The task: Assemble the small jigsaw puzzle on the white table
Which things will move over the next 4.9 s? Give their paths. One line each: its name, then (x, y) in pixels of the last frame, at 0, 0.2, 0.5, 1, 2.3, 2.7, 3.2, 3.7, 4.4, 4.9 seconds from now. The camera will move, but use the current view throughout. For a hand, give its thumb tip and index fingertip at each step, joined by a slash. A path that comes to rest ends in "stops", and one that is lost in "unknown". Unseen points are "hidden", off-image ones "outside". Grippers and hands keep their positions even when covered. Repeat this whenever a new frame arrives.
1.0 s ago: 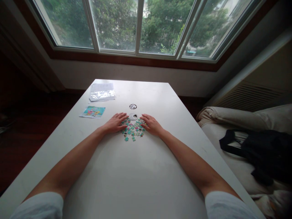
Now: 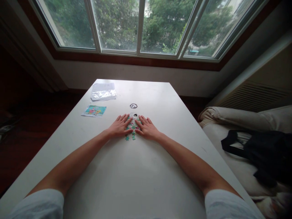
pile of colorful puzzle pieces: (133, 128) (133, 129) (133, 130) (133, 130) (135, 130) (136, 131) (138, 130) stops
right hand: (135, 131)/(135, 120) (135, 132)/(135, 120) (137, 131)/(137, 120) (139, 138)/(135, 125) (142, 134)/(138, 125) (142, 133)/(139, 123) (143, 133)/(140, 122) (146, 131)/(143, 121) (145, 129)/(144, 119) (143, 134)/(140, 122)

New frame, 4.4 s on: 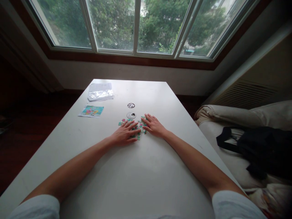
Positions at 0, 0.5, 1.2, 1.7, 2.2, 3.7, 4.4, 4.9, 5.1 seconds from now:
pile of colorful puzzle pieces: (138, 128) (136, 128) (132, 129) stops
left hand: (136, 140)/(141, 131) (136, 134)/(135, 122) (130, 133)/(130, 122) (129, 131)/(129, 121) (129, 132)/(130, 124) (130, 134)/(133, 127) (129, 134)/(130, 122) unknown
right hand: (143, 127)/(141, 118) (140, 133)/(138, 121) (136, 137)/(133, 124) (133, 135)/(131, 122) (135, 133)/(132, 127) (136, 130)/(134, 123) (134, 137)/(133, 123) (135, 134)/(134, 122) (136, 131)/(135, 121)

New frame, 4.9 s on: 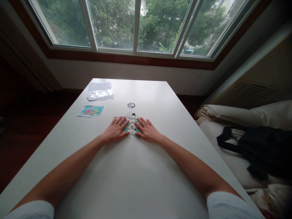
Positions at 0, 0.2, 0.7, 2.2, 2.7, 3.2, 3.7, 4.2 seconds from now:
right hand: (135, 134)/(134, 123) (136, 131)/(135, 121) (143, 124)/(140, 120) (141, 125)/(139, 125) (143, 122)/(141, 123) (149, 114)/(148, 116) (149, 120)/(146, 120) (146, 124)/(143, 124)

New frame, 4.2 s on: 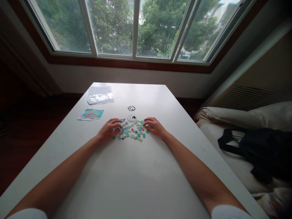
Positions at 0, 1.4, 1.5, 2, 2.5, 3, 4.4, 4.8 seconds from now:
yellow and red puzzle piece: hidden hidden hidden hidden hidden hidden (119, 124) (126, 126)
pale green-yellow puzzle piece: hidden hidden hidden (143, 122) (143, 122) (143, 121) (141, 122) (132, 130)
left hand: (119, 129)/(123, 129) (115, 126)/(121, 125) (113, 125)/(120, 123) (111, 123)/(115, 122) (115, 124)/(116, 123) (115, 124)/(116, 123) (119, 125)/(119, 125) (126, 127)/(125, 125)
right hand: (146, 127)/(144, 126) (147, 125)/(144, 124) (146, 125)/(144, 123) (146, 125)/(143, 124) (145, 124)/(143, 122) (146, 124)/(142, 122) (142, 124)/(143, 123) (133, 130)/(135, 130)

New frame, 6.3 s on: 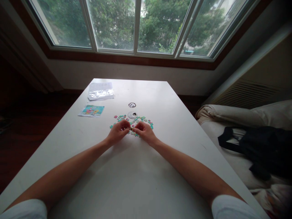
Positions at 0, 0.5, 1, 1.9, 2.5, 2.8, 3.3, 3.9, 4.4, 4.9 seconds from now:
left hand: (130, 129)/(130, 128) (131, 130)/(131, 128) (127, 129)/(130, 126) (126, 129)/(130, 126) (128, 130)/(132, 129) (128, 131)/(132, 132) (126, 128)/(129, 126) (128, 130)/(131, 126) (131, 133)/(134, 134) (125, 127)/(126, 119)
right hand: (132, 129)/(136, 130) (132, 129)/(135, 131) (137, 127)/(137, 126) (136, 129)/(133, 123) (138, 127)/(136, 121) (138, 127)/(137, 122) (139, 127)/(138, 121) (139, 127)/(137, 123) (138, 128)/(137, 124) (139, 129)/(139, 119)

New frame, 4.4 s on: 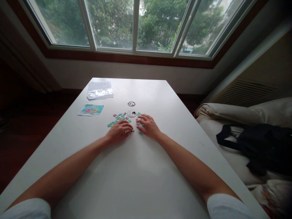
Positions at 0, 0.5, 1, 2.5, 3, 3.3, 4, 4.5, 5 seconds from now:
left hand: (130, 132)/(134, 133) (125, 126)/(125, 118) (128, 131)/(130, 121) unknown

